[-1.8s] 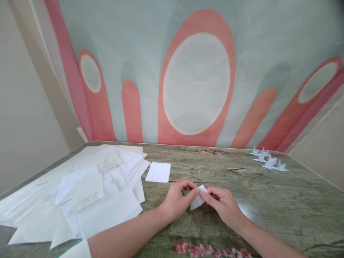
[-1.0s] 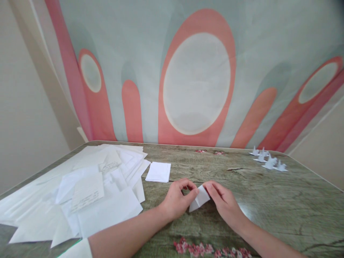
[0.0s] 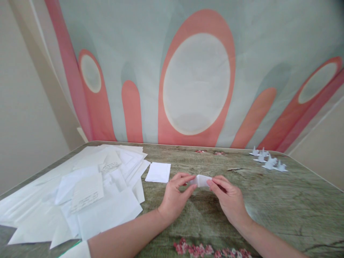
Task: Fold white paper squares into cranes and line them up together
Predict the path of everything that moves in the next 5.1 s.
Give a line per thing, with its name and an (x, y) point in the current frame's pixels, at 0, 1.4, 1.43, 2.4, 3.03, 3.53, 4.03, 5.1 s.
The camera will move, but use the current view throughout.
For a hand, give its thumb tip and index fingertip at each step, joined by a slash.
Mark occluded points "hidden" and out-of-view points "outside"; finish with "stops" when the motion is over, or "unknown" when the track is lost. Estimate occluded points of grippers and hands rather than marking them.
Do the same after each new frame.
small folded white paper: (201, 181) (199, 188) (199, 188) (200, 194) (200, 194) (200, 195) (199, 193) (195, 191)
left hand: (195, 186)/(198, 178) (197, 190)/(197, 191) (197, 190)/(198, 191) (197, 191)/(198, 192) (199, 191)/(199, 188) (197, 189)/(197, 192) (195, 186)/(196, 190) (194, 184)/(195, 189)
right hand: (210, 183)/(208, 188) (206, 193)/(199, 189) (206, 193)/(199, 189) (205, 194)/(197, 191) (205, 193)/(200, 193) (201, 193)/(204, 201) (197, 197)/(201, 204) unknown

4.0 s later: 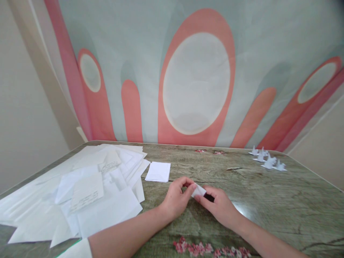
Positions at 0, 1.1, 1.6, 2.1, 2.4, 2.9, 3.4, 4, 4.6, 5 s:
small folded white paper: (198, 192) (195, 190) (196, 190) (196, 193) (195, 194) (195, 198) (196, 200) stops
left hand: (195, 185)/(196, 189) (193, 183)/(194, 188) (192, 186)/(198, 184) (191, 188)/(198, 187) (191, 188)/(198, 188) (190, 191)/(192, 191) (190, 218)/(194, 202) (197, 224)/(198, 205) (195, 219)/(196, 205) (193, 216)/(197, 206)

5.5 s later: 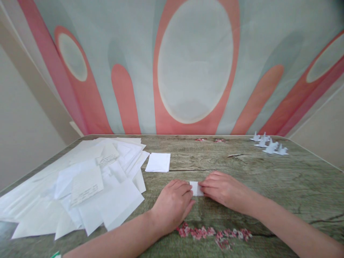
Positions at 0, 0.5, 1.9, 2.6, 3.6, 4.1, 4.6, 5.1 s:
left hand: (195, 202)/(196, 196) (193, 201)/(196, 196) (193, 202)/(195, 200) (193, 203)/(195, 199) (201, 219)/(197, 196) (202, 219)/(197, 195) (204, 221)/(198, 195) (205, 224)/(197, 195)
right hand: (204, 193)/(201, 193) (206, 194)/(201, 193) (204, 190)/(200, 192) (202, 186)/(202, 191) stops

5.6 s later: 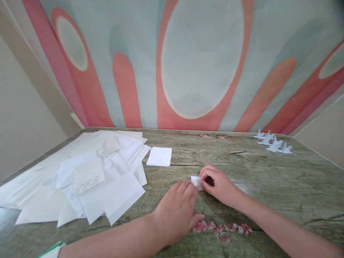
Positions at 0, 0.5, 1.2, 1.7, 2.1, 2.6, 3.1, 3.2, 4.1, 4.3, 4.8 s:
left hand: (205, 216)/(198, 190) (207, 215)/(200, 192) (206, 214)/(200, 190) (206, 214)/(201, 189) (204, 212)/(199, 192) (190, 188)/(198, 179) (193, 193)/(197, 192) (192, 192)/(196, 192) (190, 186)/(189, 186) (191, 186)/(189, 187) (191, 182)/(190, 184)
right hand: (204, 181)/(203, 184) (204, 181)/(203, 179) (205, 178)/(204, 174) (203, 180)/(202, 167) (202, 180)/(202, 167) (202, 180)/(203, 166) (205, 189)/(205, 193) (205, 191)/(206, 196) (201, 192)/(196, 189) (202, 191)/(194, 189) (209, 191)/(193, 189)

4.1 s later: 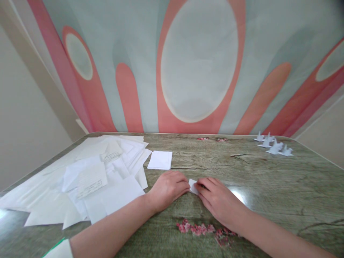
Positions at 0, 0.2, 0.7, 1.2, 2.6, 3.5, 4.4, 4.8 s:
left hand: (190, 189)/(189, 189) (191, 189)/(189, 190) (191, 185)/(190, 188) (190, 184)/(190, 185) (195, 212)/(194, 189) (194, 211)/(192, 188) (192, 212)/(190, 188) (192, 213)/(190, 188)
right hand: (200, 195)/(196, 193) (202, 194)/(194, 192) (209, 194)/(193, 192) (224, 205)/(194, 191) (214, 208)/(192, 192) (227, 209)/(193, 194) (217, 213)/(193, 195) (217, 220)/(193, 196)

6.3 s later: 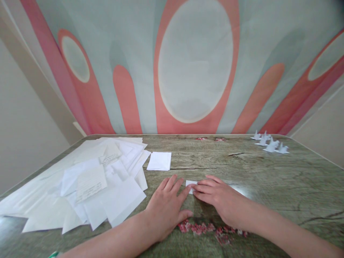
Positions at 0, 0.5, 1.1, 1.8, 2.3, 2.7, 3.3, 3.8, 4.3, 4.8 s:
left hand: (195, 213)/(193, 186) (196, 212)/(193, 185) (195, 208)/(193, 186) (186, 193)/(192, 183) (188, 193)/(190, 190) (188, 193)/(190, 190) (188, 193)/(190, 188) (187, 194)/(189, 188) (187, 193)/(189, 188) (192, 194)/(190, 189)
right hand: (213, 209)/(192, 196) (213, 208)/(192, 197) (215, 215)/(194, 201) (195, 189)/(194, 190) (195, 188)/(196, 190) (194, 187)/(195, 190) (194, 187)/(195, 190) (194, 186)/(195, 190) (194, 186)/(195, 190) (193, 187)/(194, 185)

